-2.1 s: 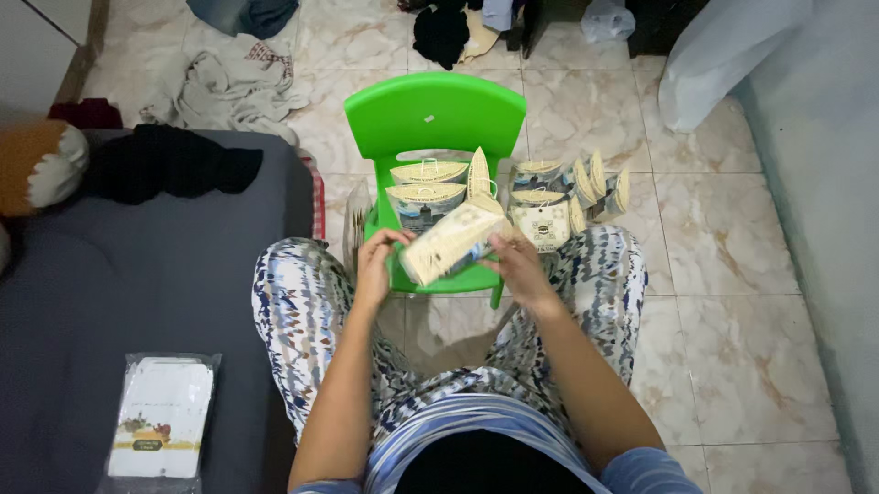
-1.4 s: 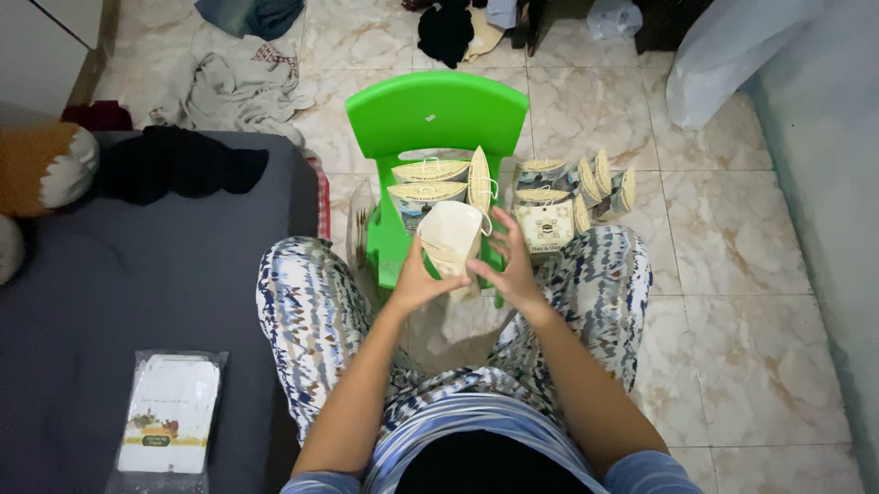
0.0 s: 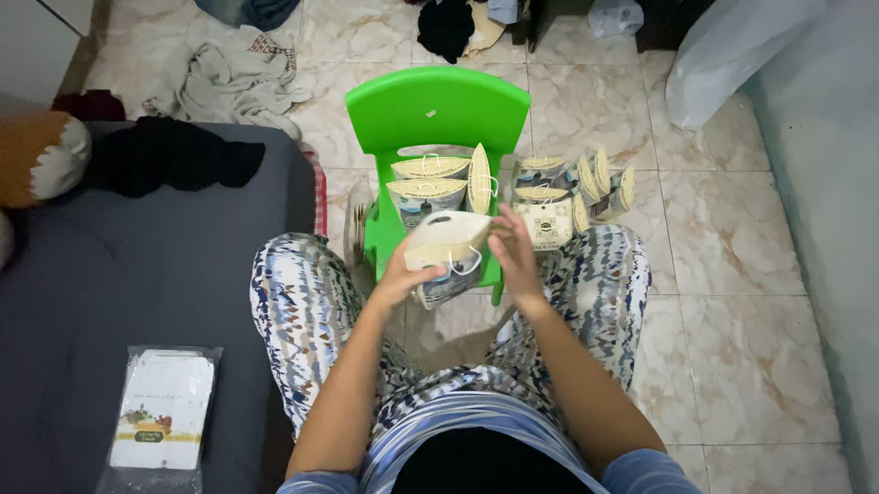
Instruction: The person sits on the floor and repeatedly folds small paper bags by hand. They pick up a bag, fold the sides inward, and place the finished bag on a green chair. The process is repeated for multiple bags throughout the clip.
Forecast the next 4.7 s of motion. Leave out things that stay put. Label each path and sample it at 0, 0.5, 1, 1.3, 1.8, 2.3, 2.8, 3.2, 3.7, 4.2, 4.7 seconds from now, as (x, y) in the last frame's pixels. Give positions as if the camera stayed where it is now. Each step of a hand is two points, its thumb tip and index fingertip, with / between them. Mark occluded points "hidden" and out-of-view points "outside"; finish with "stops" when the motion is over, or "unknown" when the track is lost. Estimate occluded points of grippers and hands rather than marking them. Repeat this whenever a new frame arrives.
left hand: (444, 272)/(434, 227) (427, 261)/(421, 223) (432, 239)/(422, 225) (432, 235)/(422, 227) (430, 233)/(425, 229) (417, 235)/(424, 224) (414, 240)/(428, 213) (440, 255)/(444, 234) (444, 246)/(439, 241) (446, 253)/(445, 243) (440, 253)/(444, 241)
right hand: (492, 237)/(499, 209) (467, 246)/(478, 230) (456, 249)/(473, 226) (460, 239)/(473, 229) (466, 237)/(469, 230) (472, 232)/(471, 225) (459, 267)/(456, 254) (453, 248)/(461, 245) (455, 241)/(461, 220) (450, 251)/(453, 242) (447, 256)/(456, 248)

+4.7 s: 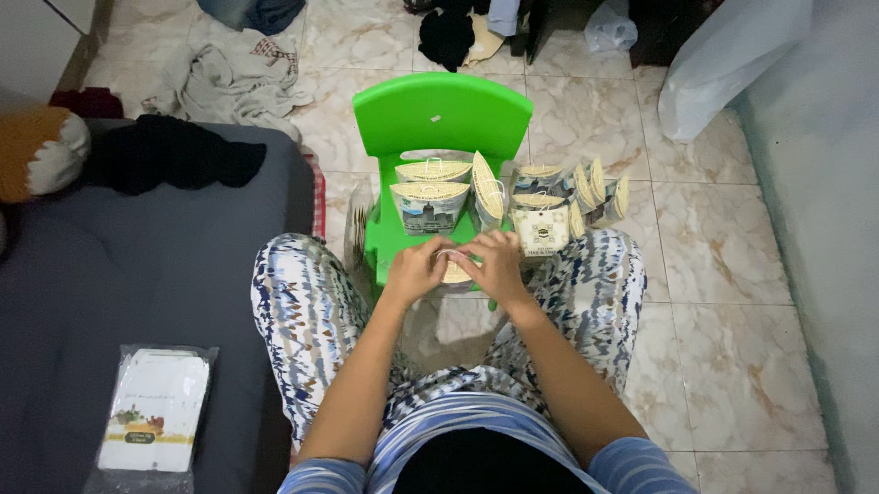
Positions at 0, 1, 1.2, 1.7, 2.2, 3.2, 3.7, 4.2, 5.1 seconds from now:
left hand: (445, 256)/(449, 244) (443, 264)/(447, 255) (442, 251)/(443, 245) (442, 275)/(446, 246) (436, 268)/(434, 254) (428, 271)/(443, 249) (444, 265)/(434, 262) (452, 265)/(434, 248) (448, 260)/(416, 234)
right hand: (452, 259)/(461, 251) (470, 242)/(468, 243) (463, 260)/(467, 235) (460, 273)/(464, 245) (467, 272)/(468, 253) (469, 269)/(463, 255) (469, 243)/(475, 235) (454, 232)/(453, 231) (487, 262)/(477, 238)

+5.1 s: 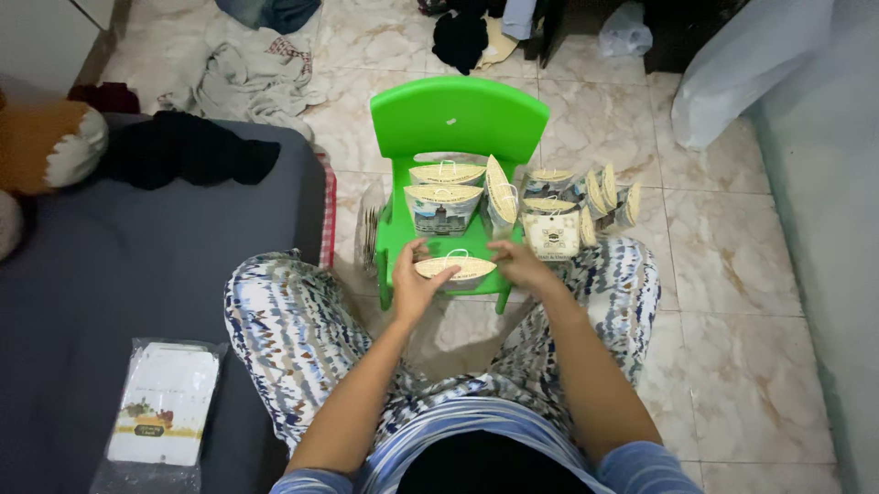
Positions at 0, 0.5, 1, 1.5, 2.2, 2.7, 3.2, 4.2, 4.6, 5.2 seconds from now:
cream paper gift bag with tower print: (455, 272) (461, 258) (452, 143) (450, 136) (449, 134) (435, 123) stops
left hand: (456, 268)/(424, 241) (429, 247)/(410, 221) (431, 152)/(407, 130) (430, 144)/(409, 124) (429, 140)/(395, 116) (317, 137)/(315, 135) (301, 148)/(304, 149) (329, 142)/(329, 144) (329, 145)/(329, 145) (336, 144)/(336, 143)
right hand: (495, 270)/(485, 245) (477, 269)/(483, 246) (469, 150)/(485, 125) (464, 145)/(485, 121) (467, 145)/(504, 116) (422, 178)/(421, 172) (369, 220)/(370, 218) (341, 207)/(343, 202) (342, 216)/(343, 203) (375, 206)/(354, 194)

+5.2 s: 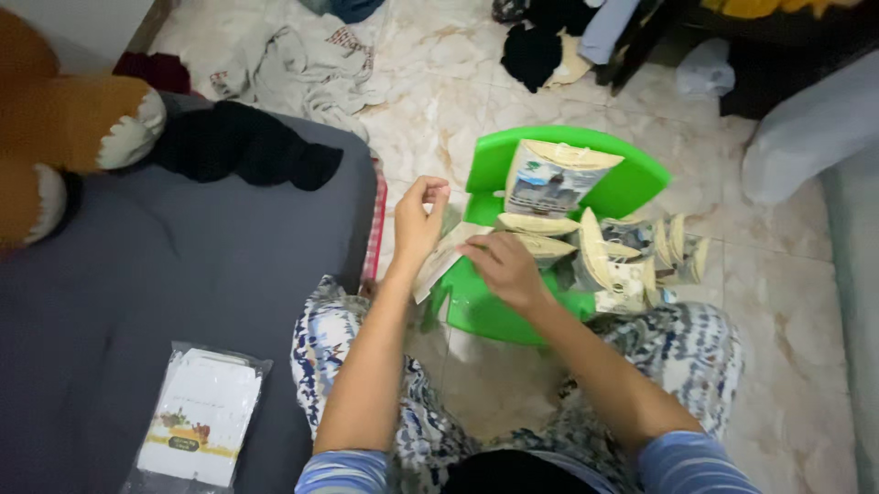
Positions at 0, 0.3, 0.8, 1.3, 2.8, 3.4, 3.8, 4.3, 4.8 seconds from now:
cream paper gift bag with tower print: (544, 251) (544, 251) (544, 251) (544, 251) (477, 386) (476, 376) (471, 377) (506, 272) (498, 260)
cream paper gift bag with white flaps: (446, 258) (508, 280) (588, 269) (542, 315) (489, 295) (480, 277) (466, 246) (451, 236) (453, 236)
left hand: (445, 188)/(443, 185) (449, 239)/(462, 231) (502, 293)/(477, 273) (508, 309)/(492, 274) (464, 310)/(461, 291) (461, 294)/(458, 280) (448, 269)/(443, 253) (436, 260)/(425, 241) (435, 263)/(424, 243)
right hand: (479, 261)/(464, 249) (569, 289)/(570, 280) (643, 309)/(649, 297) (594, 338)/(597, 329) (478, 399)/(504, 364) (481, 389)/(491, 365) (497, 387)/(498, 367) (539, 289)/(534, 257) (525, 261)/(507, 227)

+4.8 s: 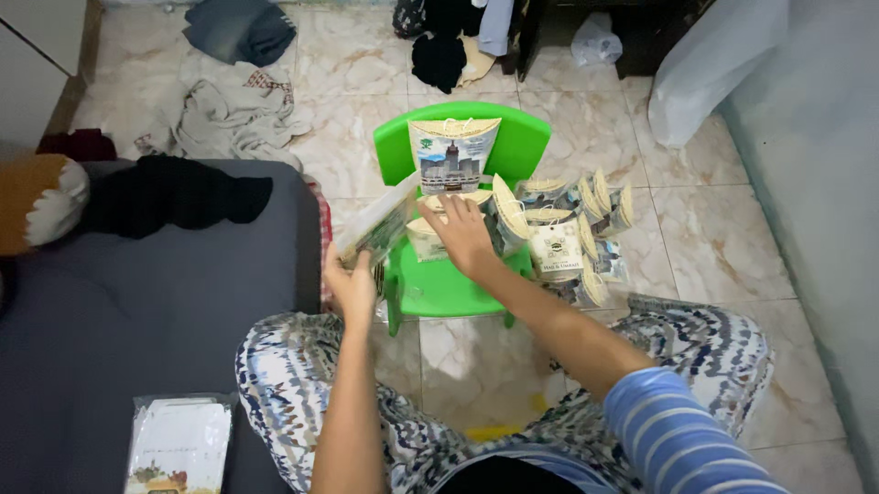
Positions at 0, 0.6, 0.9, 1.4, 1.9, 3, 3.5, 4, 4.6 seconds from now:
cream paper gift bag with white flaps: (378, 224) (365, 214) (392, 253) (481, 265) (481, 301) (493, 302) (495, 304) (478, 281) (495, 296)
left hand: (366, 251)/(352, 235) (354, 246)/(333, 234) (371, 270)/(355, 260) (512, 317)/(443, 237) (504, 339)/(445, 246) (492, 320)/(479, 288) (495, 324)/(481, 292) (493, 321)/(453, 263) (496, 331)/(468, 264)
right hand: (451, 232)/(424, 204) (447, 245)/(449, 208) (473, 276)/(487, 232) (507, 306)/(503, 290) (496, 361)/(506, 269) (495, 332)/(494, 306) (498, 327)/(498, 304) (487, 332)/(526, 288) (500, 322)/(495, 306)

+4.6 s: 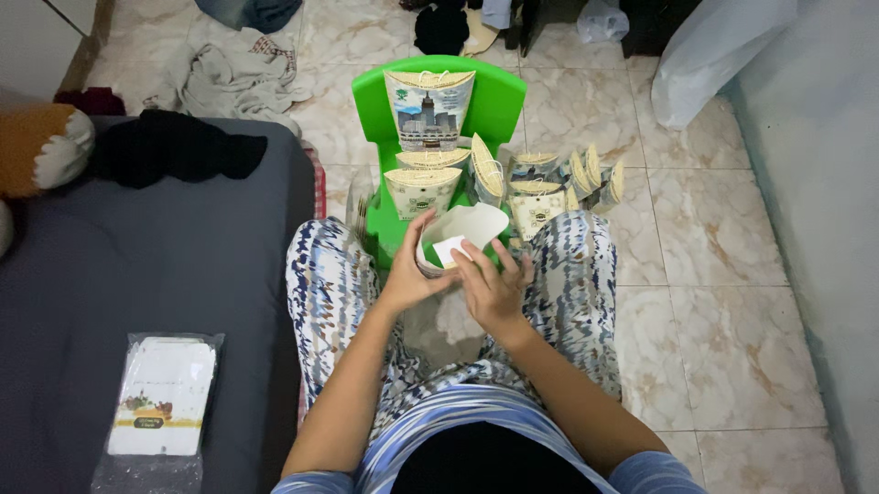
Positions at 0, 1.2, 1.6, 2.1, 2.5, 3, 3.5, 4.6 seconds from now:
cream paper gift bag with white flaps: (459, 243) (484, 238) (462, 229) (465, 230) (471, 232) (476, 241) (466, 236) (466, 235)
left hand: (458, 278)/(434, 211) (475, 277)/(433, 222) (474, 271)/(431, 217) (470, 264)/(433, 221) (465, 264)/(438, 218) (479, 273)/(449, 222) (473, 267)/(439, 218) (449, 271)/(428, 209)
right hand: (463, 270)/(457, 252) (479, 261)/(518, 216) (470, 270)/(497, 243) (450, 269)/(467, 237) (455, 269)/(463, 262) (480, 242)/(508, 186) (454, 266)/(470, 231) (485, 205)/(472, 210)

